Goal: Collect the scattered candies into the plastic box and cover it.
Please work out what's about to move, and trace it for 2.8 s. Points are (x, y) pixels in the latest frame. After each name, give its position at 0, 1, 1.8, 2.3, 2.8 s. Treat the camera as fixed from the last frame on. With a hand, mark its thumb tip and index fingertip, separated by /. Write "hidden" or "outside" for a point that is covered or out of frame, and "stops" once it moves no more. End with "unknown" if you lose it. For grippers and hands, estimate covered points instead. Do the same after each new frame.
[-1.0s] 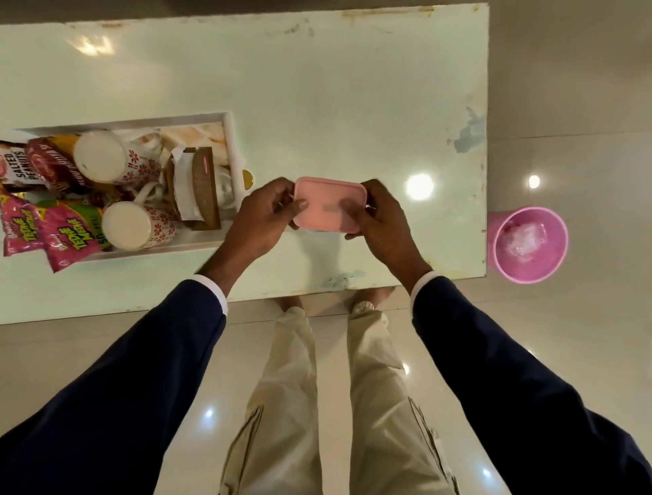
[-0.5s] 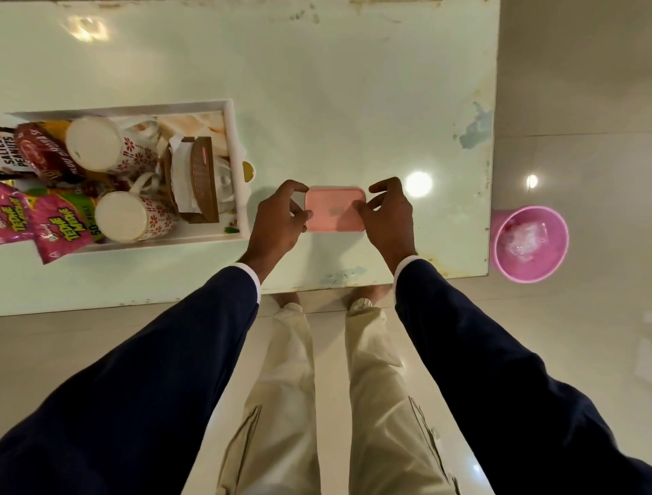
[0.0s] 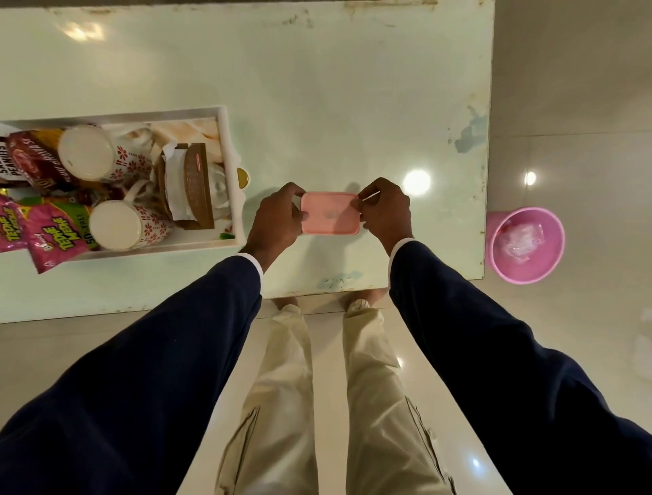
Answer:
small plastic box with pink lid: (330, 213) (334, 214) (331, 214) (284, 180) (276, 178)
left hand: (303, 214)/(302, 197) (318, 236)/(313, 184) (326, 234)/(316, 197) (270, 203)/(262, 191) (259, 209)/(259, 185)
right hand: (357, 204)/(360, 201) (344, 234)/(344, 184) (335, 227)/(351, 204) (294, 180)/(304, 158) (289, 175)/(297, 156)

